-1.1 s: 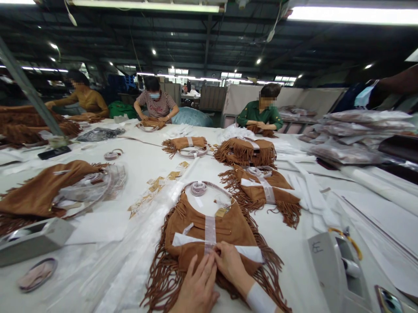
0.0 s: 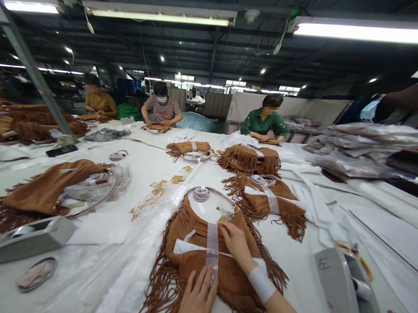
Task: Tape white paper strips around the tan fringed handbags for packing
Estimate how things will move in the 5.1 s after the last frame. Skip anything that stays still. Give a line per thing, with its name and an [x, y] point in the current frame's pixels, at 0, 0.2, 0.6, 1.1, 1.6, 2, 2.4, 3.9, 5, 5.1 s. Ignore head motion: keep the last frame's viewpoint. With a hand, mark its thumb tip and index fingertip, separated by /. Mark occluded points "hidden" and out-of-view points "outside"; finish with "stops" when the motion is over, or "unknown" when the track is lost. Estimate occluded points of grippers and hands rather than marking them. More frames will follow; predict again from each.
left hand: outside/[218, 277] outside/[218, 277] [215, 310]/[217, 277] outside/[218, 275] [203, 285]/[213, 264] [209, 303]/[217, 255] [212, 298]/[217, 250] [207, 273]/[213, 242] outside/[213, 274] outside/[213, 273]
right hand: [222, 228]/[218, 225] [216, 223]/[214, 222] [212, 222]/[213, 225] [219, 232]/[215, 233] [214, 289]/[207, 267] [212, 287]/[211, 286] [213, 283]/[208, 263] [210, 258]/[209, 261] stops

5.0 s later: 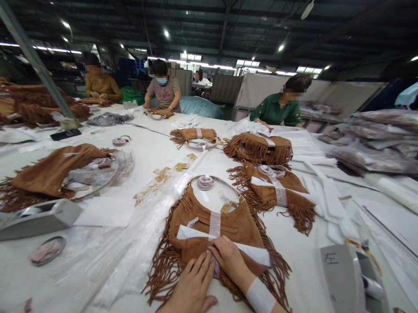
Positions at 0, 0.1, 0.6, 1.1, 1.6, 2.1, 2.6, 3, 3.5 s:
left hand: [216, 300]/[216, 262] [216, 299]/[215, 261] [216, 298]/[216, 260] [214, 295]/[215, 260] [216, 298]/[216, 260] [216, 297]/[216, 260] [215, 297]/[216, 261] [202, 255]/[214, 235] [197, 265]/[211, 239]
right hand: [212, 246]/[212, 250] [211, 245]/[213, 250] [214, 237]/[211, 236] [214, 212]/[214, 214] [213, 211]/[214, 213] [217, 248]/[213, 244] [216, 248]/[211, 244] [217, 247]/[212, 247] [218, 247]/[214, 250]

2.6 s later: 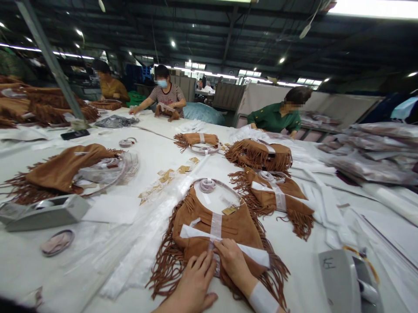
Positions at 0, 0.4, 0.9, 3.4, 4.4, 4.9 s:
left hand: [216, 294]/[217, 260] [204, 253]/[216, 234] [199, 263]/[214, 238] unknown
right hand: [217, 248]/[213, 244] [218, 247]/[214, 247] [220, 247]/[216, 249] outside unknown

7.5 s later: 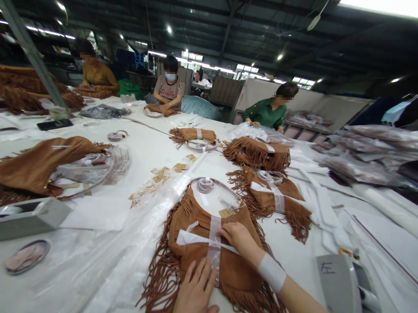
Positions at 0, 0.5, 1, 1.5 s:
left hand: [217, 308]/[218, 267] [209, 280]/[215, 269] [214, 216]/[216, 214] [229, 218]/[216, 213]

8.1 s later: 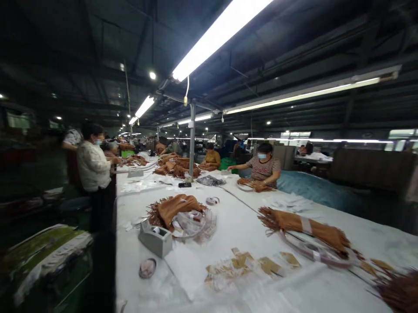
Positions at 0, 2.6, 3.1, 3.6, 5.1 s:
tan fringed handbag: [175, 210] hidden hidden hidden outside

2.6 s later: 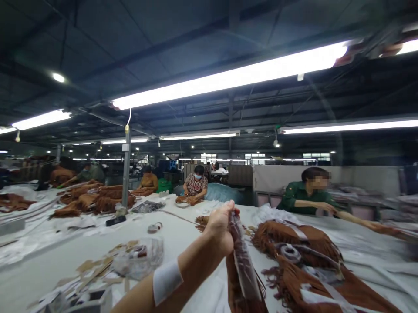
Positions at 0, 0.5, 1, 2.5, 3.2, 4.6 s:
tan fringed handbag: [244, 280] outside hidden outside outside outside
left hand: [232, 200]/[234, 209] [263, 203]/[250, 196] [264, 248]/[257, 222] outside [225, 309]/outside outside/[198, 288]

